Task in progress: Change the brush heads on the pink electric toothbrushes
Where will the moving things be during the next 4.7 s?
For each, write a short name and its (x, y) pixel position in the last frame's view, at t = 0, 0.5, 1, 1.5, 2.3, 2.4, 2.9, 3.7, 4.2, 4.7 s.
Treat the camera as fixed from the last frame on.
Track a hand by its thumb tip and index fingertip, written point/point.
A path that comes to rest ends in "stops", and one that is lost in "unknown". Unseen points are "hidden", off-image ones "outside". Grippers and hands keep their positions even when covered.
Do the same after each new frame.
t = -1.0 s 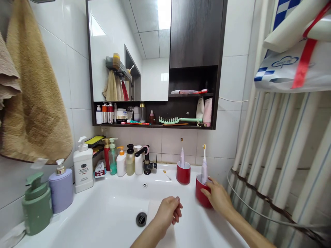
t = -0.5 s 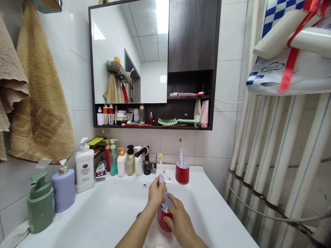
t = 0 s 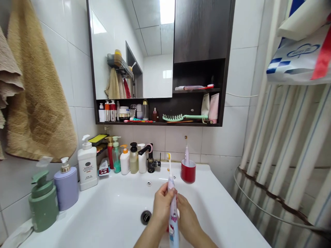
pink Hello Kitty electric toothbrush handle: (173, 216) (194, 220) (196, 221) (197, 222) (197, 223) (199, 223) (185, 209) (180, 202) (200, 222) (197, 220)
white brush head with yellow bristles: (170, 164) (202, 179) (205, 180) (206, 181) (207, 181) (210, 180) (179, 177) (172, 168) (169, 172) (169, 172)
white brush head with yellow bristles: (171, 174) (171, 174) (171, 174) (171, 174) (171, 174) (171, 174) (171, 174) (171, 174) (207, 184) (207, 184)
left hand: (176, 189)/(177, 185) (192, 204)/(199, 213) (192, 207)/(199, 223) (191, 206)/(201, 226) (188, 203)/(202, 228) (195, 211)/(199, 232) (179, 199)/(187, 211) (176, 194)/(183, 206) (195, 216)/(200, 230) (193, 213)/(198, 227)
right hand: (173, 208)/(169, 199) (199, 187)/(194, 191) (200, 187)/(197, 191) (201, 187)/(200, 191) (202, 186)/(202, 190) (208, 184)/(208, 189) (181, 183)/(182, 188) (172, 174)/(173, 177) (202, 181)/(206, 189) (201, 182)/(204, 191)

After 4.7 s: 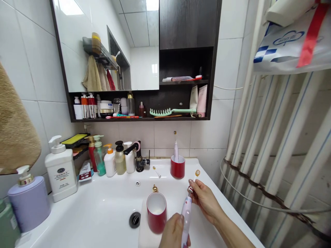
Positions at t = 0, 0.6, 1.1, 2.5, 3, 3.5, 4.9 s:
pink Hello Kitty electric toothbrush handle: (186, 222) (184, 220) (180, 222) (182, 215) (180, 213) (182, 216) (181, 213)
white brush head with yellow bristles: (195, 178) (191, 178) (184, 175) (186, 173) stops
left hand: (181, 215)/(187, 228) (180, 211)/(185, 226) (176, 206)/(182, 219) (187, 219)/(186, 223) (184, 221)/(182, 221) (188, 219)/(186, 224) (185, 219)/(183, 219)
right hand: (189, 180)/(192, 188) (185, 183)/(186, 194) (180, 186)/(178, 198) (182, 185)/(179, 191) stops

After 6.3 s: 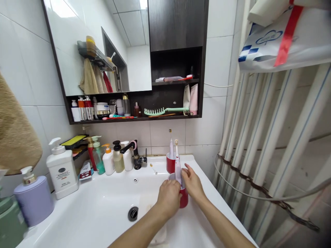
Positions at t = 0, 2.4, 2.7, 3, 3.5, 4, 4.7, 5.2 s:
red cup with gold ornament: (181, 193) (187, 165) (187, 165) (187, 165) (187, 165) (185, 166) (164, 208) (151, 209)
pink Hello Kitty electric toothbrush handle: (178, 174) (182, 152) (182, 152) (182, 152) (182, 152) (182, 153) (160, 186) (133, 185)
white brush head with yellow bristles: (176, 147) hidden (178, 136) (178, 136) (178, 136) (177, 136) (156, 159) (115, 153)
right hand: (182, 170)/(182, 164) (185, 210)/(190, 180) (187, 198)/(186, 199) (188, 164)/(182, 186) (168, 178)/(169, 198) (180, 162)/(184, 160) (159, 210)/(161, 211) (147, 215)/(148, 213)

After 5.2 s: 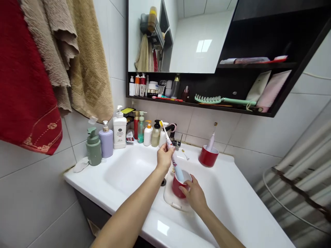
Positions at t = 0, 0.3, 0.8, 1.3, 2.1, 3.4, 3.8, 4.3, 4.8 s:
pink Hello Kitty electric toothbrush handle: (174, 160) (193, 194) (204, 202) (203, 201) (198, 189) (212, 202) (212, 204) stops
white brush head with yellow bristles: (185, 154) (185, 154) (185, 154) (185, 154) (185, 154) (226, 172) stops
white brush head with yellow bristles: (163, 129) (200, 151) (216, 163) (220, 165) (196, 157) (190, 155) stops
left hand: (175, 148)/(174, 145) (204, 177)/(200, 171) (208, 181)/(213, 192) (210, 182)/(211, 193) (198, 171)/(201, 181) (215, 188)/(217, 200) (216, 189)/(217, 201) (214, 187)/(216, 199) (212, 186)/(216, 198)
right hand: (183, 187)/(183, 185) (204, 168)/(201, 163) (217, 168)/(212, 168) (219, 168)/(215, 170) (200, 162)/(198, 160) (225, 173)/(225, 178) (227, 172)/(229, 180) (224, 173)/(223, 180) (222, 172)/(222, 180)

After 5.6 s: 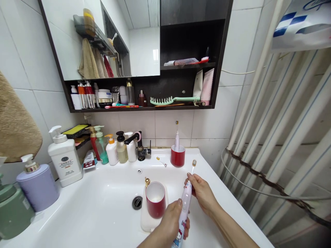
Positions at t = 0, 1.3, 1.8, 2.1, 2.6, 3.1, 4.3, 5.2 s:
red cup with gold ornament: (155, 200) (155, 200) (158, 203) (160, 203) (202, 178) (204, 164) (200, 162) (200, 162)
red cup with gold ornament: (178, 156) (178, 156) (178, 156) (178, 156) (178, 156) (178, 156) (160, 197) (157, 195)
pink Hello Kitty electric toothbrush handle: (184, 212) (180, 195) (158, 185) (159, 184) (199, 160) (201, 147) stops
pink and blue electric toothbrush handle: (177, 143) (177, 143) (177, 143) (177, 143) (177, 143) (177, 143) (165, 179) (179, 208)
white brush head with yellow bristles: (193, 168) (191, 162) (161, 154) (159, 156) (198, 134) (199, 129) stops
white brush head with yellow bristles: (177, 127) (177, 127) (177, 127) (177, 127) (177, 127) (177, 127) (171, 158) (188, 163)
left hand: (178, 196)/(188, 211) (178, 193)/(181, 203) (156, 201)/(157, 197) (159, 209)/(162, 208) (206, 181)/(205, 178) (207, 162)/(204, 157) (157, 203)/(161, 204) (179, 196)/(185, 208)
right hand: (188, 174)/(188, 182) (183, 174)/(179, 179) (156, 168)/(156, 172) (157, 172)/(156, 175) (216, 177)/(216, 166) (219, 177)/(217, 164) (163, 180)/(164, 178) (189, 174)/(183, 172)

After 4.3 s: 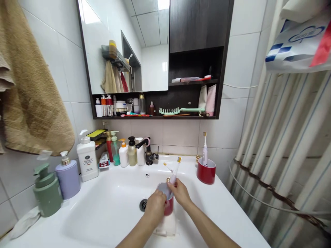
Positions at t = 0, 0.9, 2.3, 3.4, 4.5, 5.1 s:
pink and blue electric toothbrush handle: (172, 185) (184, 213) (189, 218) (181, 199) (187, 213) (186, 211)
white brush head with yellow bristles: (168, 167) (168, 167) (168, 167) (168, 167) (202, 174) (196, 171)
white brush head with yellow bristles: (178, 165) (194, 170) (207, 173) (169, 166) (164, 164) (164, 164)
left hand: (163, 203)/(167, 205) (183, 198)/(189, 209) (186, 204)/(190, 218) (171, 186)/(178, 198) (183, 200)/(187, 213) (179, 196)/(188, 210)
right hand: (170, 183)/(170, 182) (193, 178)/(188, 176) (203, 175)/(201, 177) (170, 165)/(171, 164) (197, 170)/(197, 175) (191, 172)/(189, 178)

